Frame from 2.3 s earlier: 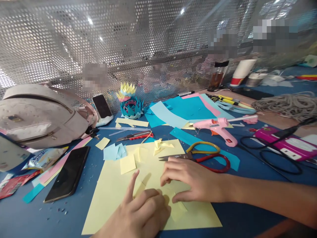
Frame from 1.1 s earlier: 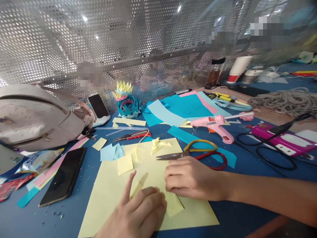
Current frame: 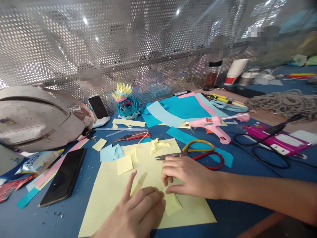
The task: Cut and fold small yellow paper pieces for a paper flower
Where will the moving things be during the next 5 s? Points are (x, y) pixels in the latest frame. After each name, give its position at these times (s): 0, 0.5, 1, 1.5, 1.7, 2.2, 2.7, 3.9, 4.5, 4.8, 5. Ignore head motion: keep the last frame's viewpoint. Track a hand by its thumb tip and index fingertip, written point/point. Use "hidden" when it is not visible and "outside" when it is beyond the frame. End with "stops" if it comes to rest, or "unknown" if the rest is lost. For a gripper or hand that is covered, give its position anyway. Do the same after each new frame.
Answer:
right hand: (164, 193)/(167, 185) (167, 194)/(174, 193) (168, 193)/(170, 193) (167, 196)/(170, 194) (168, 198)/(170, 197) (173, 194)/(176, 193) (172, 204)/(173, 200) (171, 200)/(168, 194) (169, 189)/(170, 191) (169, 190)/(175, 194) (175, 200)/(178, 197)

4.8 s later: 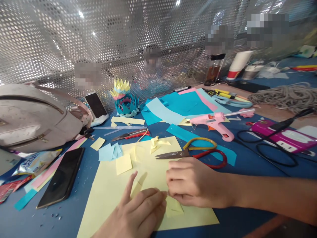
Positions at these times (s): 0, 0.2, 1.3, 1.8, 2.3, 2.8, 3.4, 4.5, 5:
small folded yellow paper piece: (173, 205) (172, 205) (170, 202) (167, 198) (167, 199) (169, 200) (171, 201) (165, 200) (163, 199)
left hand: (158, 214)/(166, 204) (158, 219)/(166, 204) (160, 215)/(166, 211) (159, 212)/(167, 208) (159, 216)/(168, 210) (160, 191)/(164, 198) (153, 197)/(159, 198) (152, 184)/(159, 188) (154, 183)/(159, 190)
right hand: (169, 191)/(176, 195) (177, 202)/(179, 198) (176, 207)/(179, 200) (173, 202)/(176, 201) (178, 218)/(177, 205) (181, 225)/(177, 206) (182, 224)/(177, 207) (179, 212)/(173, 201) (177, 205)/(170, 199)

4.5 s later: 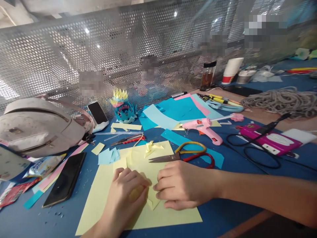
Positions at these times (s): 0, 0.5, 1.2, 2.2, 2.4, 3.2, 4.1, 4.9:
small folded yellow paper piece: (153, 198) (151, 197) (150, 197) (159, 199) (154, 196) (154, 192) stops
left hand: (143, 184)/(149, 188) (144, 183)/(148, 190) (141, 183)/(144, 191) (146, 205)/(156, 200) (141, 202)/(152, 197) (144, 206)/(154, 199) (147, 213)/(159, 200) (145, 208)/(159, 198)
right hand: (163, 209)/(160, 200) (162, 202)/(158, 198) (159, 198)/(153, 194) (155, 188)/(152, 189) (155, 191)/(157, 192) (154, 199)/(158, 196) (154, 191)/(158, 189) (156, 190)/(159, 189)

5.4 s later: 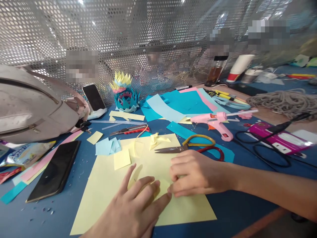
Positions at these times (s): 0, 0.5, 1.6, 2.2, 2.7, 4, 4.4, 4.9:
left hand: (161, 209)/(171, 194) (154, 209)/(166, 198) (154, 208)/(167, 198) (153, 209)/(167, 198) (155, 208)/(169, 195) (154, 206)/(170, 195) (152, 206)/(169, 196) (152, 203)/(161, 199)
right hand: (177, 196)/(174, 192) (171, 187)/(174, 185) (164, 189)/(164, 185) (162, 191)/(166, 186) (159, 191)/(162, 186) (171, 193)/(166, 187) (172, 183)/(164, 180) (169, 194)/(166, 187)

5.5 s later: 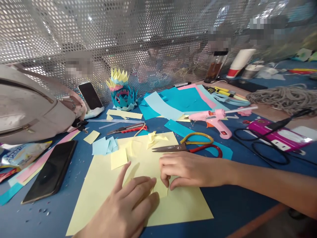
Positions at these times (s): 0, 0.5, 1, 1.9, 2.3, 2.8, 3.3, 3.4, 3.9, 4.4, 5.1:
left hand: (149, 206)/(158, 200) (149, 208)/(161, 196) (148, 208)/(160, 195) (149, 210)/(161, 197) (149, 210)/(162, 197) (148, 207)/(161, 196) (151, 207)/(167, 193) (152, 208)/(167, 193) (152, 205)/(166, 192) (156, 206)/(168, 191) (154, 206)/(168, 190)
right hand: (165, 188)/(167, 187) (168, 186)/(167, 187) (174, 194)/(171, 195) (164, 188)/(157, 187) (162, 184)/(160, 183) (162, 189)/(161, 187) (162, 186)/(167, 186) (162, 186)/(166, 185) (161, 186)/(165, 182) (162, 186)/(165, 180) (170, 185)/(167, 181)

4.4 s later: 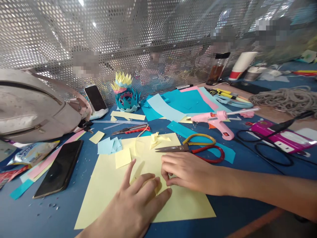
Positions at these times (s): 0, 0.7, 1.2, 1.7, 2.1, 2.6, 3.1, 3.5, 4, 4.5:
small folded yellow paper piece: (165, 184) (164, 181) (165, 184) (165, 190) (163, 190) (164, 186) (166, 190) (165, 186) (167, 192) (168, 196)
left hand: (160, 202)/(171, 189) (158, 203)/(171, 189) (155, 206)/(170, 193) (157, 204)/(169, 196) (157, 206)/(171, 195) (156, 205)/(172, 194) (151, 199)/(166, 191) (152, 197)/(163, 192) (149, 197)/(163, 191) (152, 199)/(169, 196)
right hand: (165, 185)/(168, 179) (173, 183)/(170, 180) (171, 179)/(174, 183) (167, 181)/(169, 185) (167, 190)/(167, 185) (174, 194)/(171, 189) (169, 186)/(172, 184) (163, 182)/(166, 175) (165, 193)/(167, 182) (165, 194)/(167, 180)

